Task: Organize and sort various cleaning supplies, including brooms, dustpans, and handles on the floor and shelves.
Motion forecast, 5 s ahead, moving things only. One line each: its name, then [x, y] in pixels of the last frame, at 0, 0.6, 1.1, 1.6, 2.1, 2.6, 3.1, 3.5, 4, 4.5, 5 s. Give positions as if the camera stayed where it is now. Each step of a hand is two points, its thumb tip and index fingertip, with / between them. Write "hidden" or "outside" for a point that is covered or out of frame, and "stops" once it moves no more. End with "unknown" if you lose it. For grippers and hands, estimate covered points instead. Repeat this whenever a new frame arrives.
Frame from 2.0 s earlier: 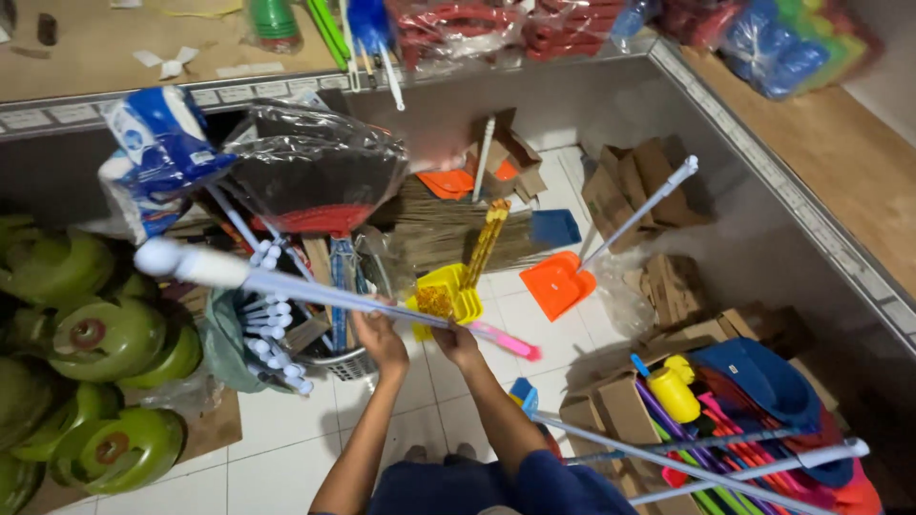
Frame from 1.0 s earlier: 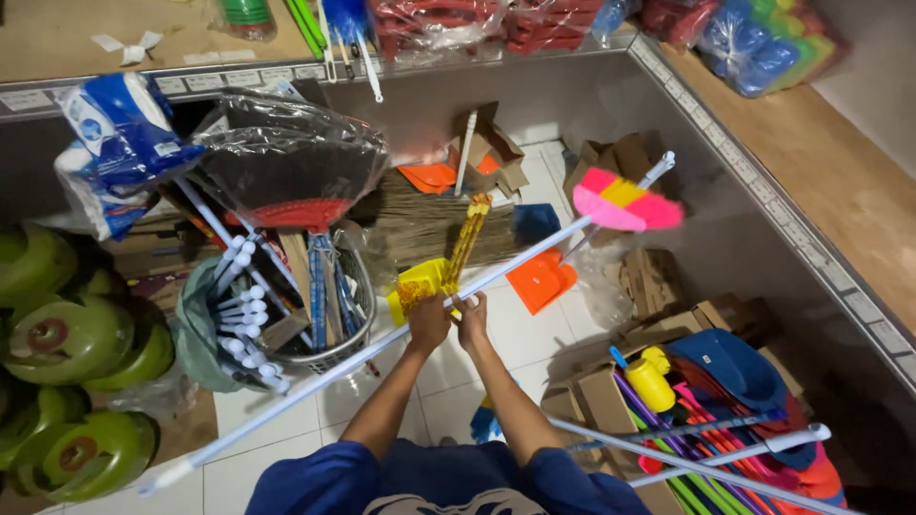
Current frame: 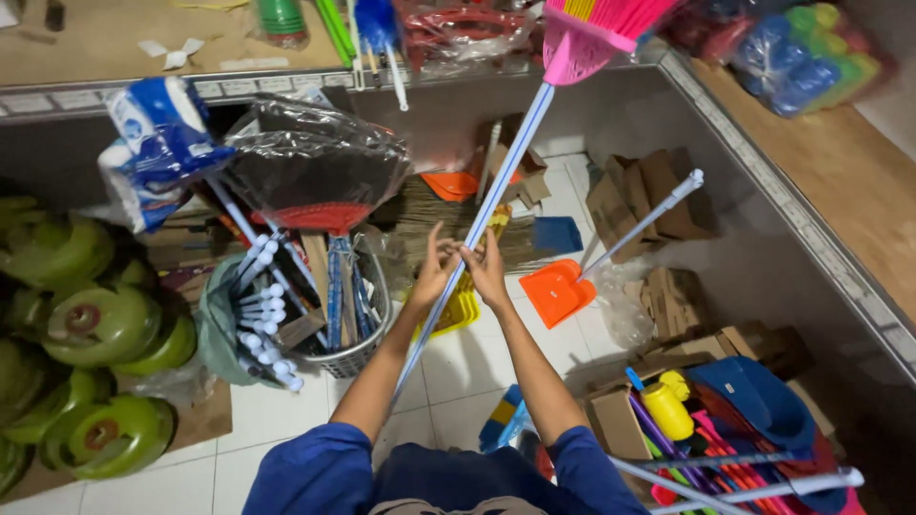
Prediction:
pink and yellow broom: [487, 212] [418, 172] [368, 156] [304, 167] [288, 242] [281, 225] [274, 206] [281, 204] [308, 227] stops
left hand: [462, 254]/[451, 229] [420, 186]/[415, 155] [372, 91]/[352, 49] [307, 187]/[295, 164] [292, 243]/[277, 228] [284, 227]/[276, 214] [273, 206]/[256, 182] [284, 206]/[282, 194] [350, 265]/[350, 268] [506, 341]/[513, 335] [647, 509]/[657, 497]
right hand: [465, 249]/[484, 224] [417, 191]/[422, 161] [365, 99]/[375, 55] [306, 192]/[300, 174] [295, 245]/[284, 226] [290, 232]/[280, 218] [278, 212]/[277, 204] [283, 207]/[285, 198] [339, 257]/[343, 248] [509, 343]/[512, 334] outside

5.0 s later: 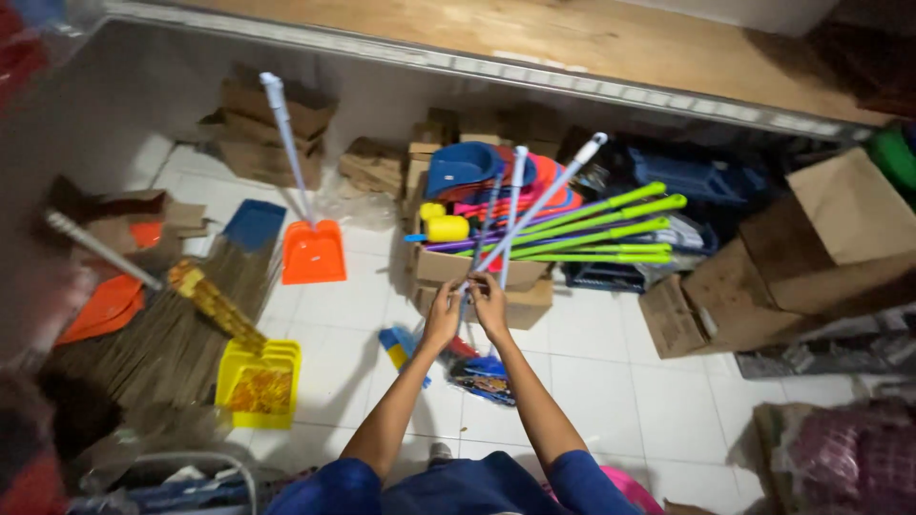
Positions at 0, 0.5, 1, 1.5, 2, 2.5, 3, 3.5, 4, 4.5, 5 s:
blue and yellow broom: [494, 253] [494, 253] [508, 231] [515, 224] [501, 212] [440, 213] [387, 227] [301, 242] [251, 304] [218, 315] [179, 313]
left hand: [456, 289]/[455, 277] [503, 263]/[502, 249] [519, 223]/[521, 212] [525, 184]/[528, 177] [506, 189]/[504, 169] [445, 197]/[445, 188] [395, 203]/[394, 202] [314, 218]/[307, 216] [260, 283]/[246, 294] [273, 312]/[260, 284] [219, 312]/[211, 308]
right hand: [472, 282]/[470, 274] [522, 263]/[522, 253] [549, 219]/[553, 212] [545, 177]/[566, 170] [517, 167]/[526, 163] [454, 159]/[455, 148] [399, 195]/[394, 186] [340, 276]/[327, 260] [288, 308]/[272, 299] [275, 306]/[253, 304] [294, 326]/[283, 320]

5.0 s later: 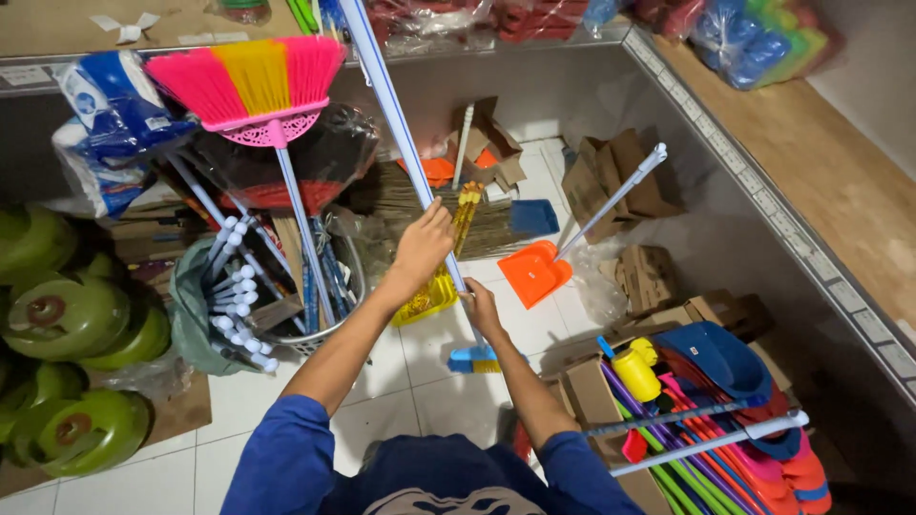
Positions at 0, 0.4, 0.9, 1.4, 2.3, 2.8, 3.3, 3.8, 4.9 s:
blue and yellow broom: [429, 207] [445, 206] [435, 208] [424, 219] [393, 230] [436, 218] [410, 192] [330, 127] [269, 120]
left hand: [443, 235]/[443, 229] [456, 246]/[455, 237] [448, 240]/[448, 232] [443, 244]/[442, 238] [442, 234]/[442, 210] [439, 225]/[443, 205] [407, 196]/[403, 185] [330, 121]/[321, 103] [280, 175]/[272, 163]
right hand: [459, 291]/[460, 280] [457, 280]/[458, 269] [461, 291]/[456, 283] [480, 272]/[479, 281] [509, 208]/[509, 198] [483, 176]/[515, 146] [414, 172]/[435, 123] [328, 82]/[345, 17] [273, 153]/[269, 118]

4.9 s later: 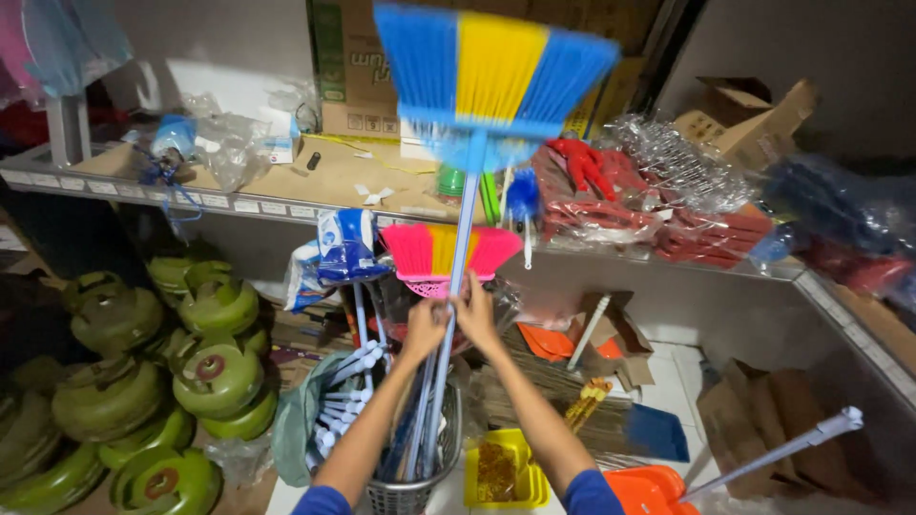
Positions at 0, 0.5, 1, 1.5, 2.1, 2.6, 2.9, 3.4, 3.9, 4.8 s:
blue and yellow broom: [458, 272] [438, 325] [427, 320] [420, 313] [416, 324] hidden hidden hidden hidden hidden
left hand: [447, 311]/[444, 301] [431, 344]/[431, 338] [421, 334]/[419, 342] [410, 325]/[397, 311] [547, 482]/[551, 478] outside outside outside outside outside
right hand: [452, 294]/[460, 270] [430, 336]/[434, 329] [417, 329]/[428, 327] [420, 336]/[426, 332] [566, 486]/[568, 479] outside outside outside outside outside

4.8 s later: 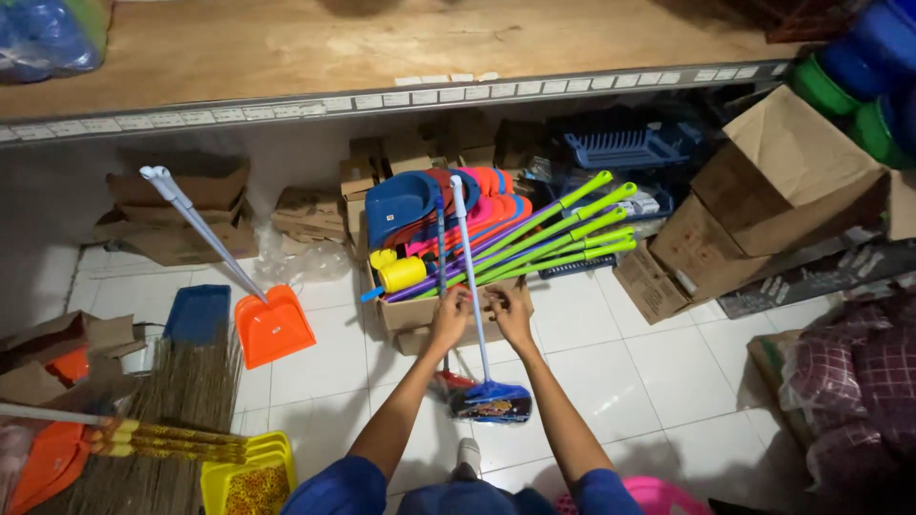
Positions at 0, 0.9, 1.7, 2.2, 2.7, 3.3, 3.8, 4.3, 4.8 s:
dark blue plastic-wrapped broom: [475, 308] [474, 284] [475, 285] [477, 319] [470, 339] [438, 324] [414, 302] [373, 270] [315, 289]
left hand: [466, 300]/[468, 295] [448, 233]/[450, 230] [458, 221]/[454, 212] [475, 263]/[470, 255] [473, 304]/[465, 301] [433, 332]/[432, 317] [408, 332]/[408, 317] [361, 298]/[357, 286] [324, 360]/[311, 337]
right hand: [489, 297]/[486, 289] [463, 221]/[477, 204] [465, 214]/[467, 204] [470, 272]/[476, 256] [465, 326]/[466, 314] [423, 322]/[426, 315] [410, 323]/[408, 302] [358, 349]/[354, 329] [288, 337]/[295, 324]

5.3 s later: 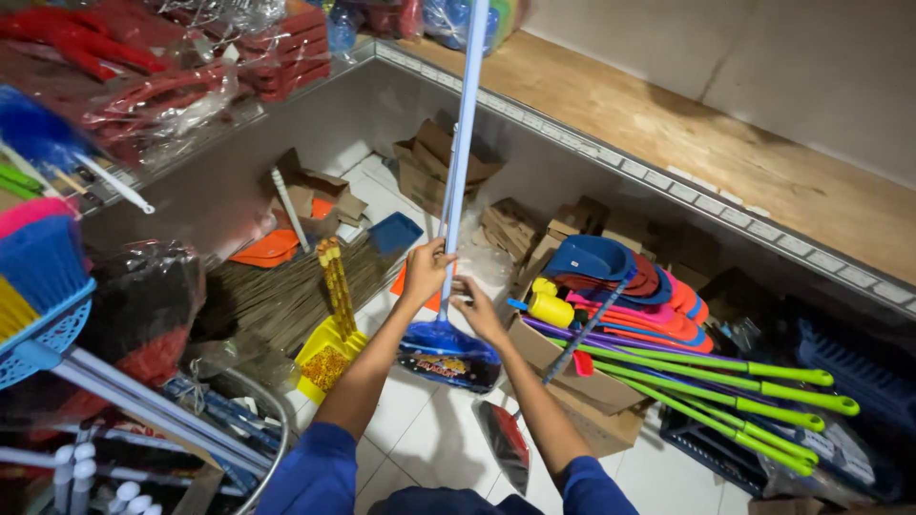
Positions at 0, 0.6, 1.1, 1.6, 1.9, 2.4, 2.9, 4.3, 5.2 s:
dark blue plastic-wrapped broom: [452, 236] [423, 244] [396, 230] [447, 247] [483, 238] [563, 202] [525, 205] [140, 294] [114, 349]
left hand: [452, 253]/[451, 246] [422, 254]/[417, 247] [411, 260]/[413, 249] [450, 253]/[454, 236] [472, 240]/[468, 234] [536, 212]/[530, 203] [516, 222]/[510, 216] [147, 283]/[122, 278] [138, 362]/[124, 361]
right hand: [449, 298]/[452, 278] [427, 287]/[426, 279] [433, 282]/[430, 270] [494, 267]/[491, 256] [513, 252]/[521, 243] [558, 203]/[567, 194] [527, 204]/[534, 194] [97, 266]/[88, 237] [106, 357]/[100, 342]

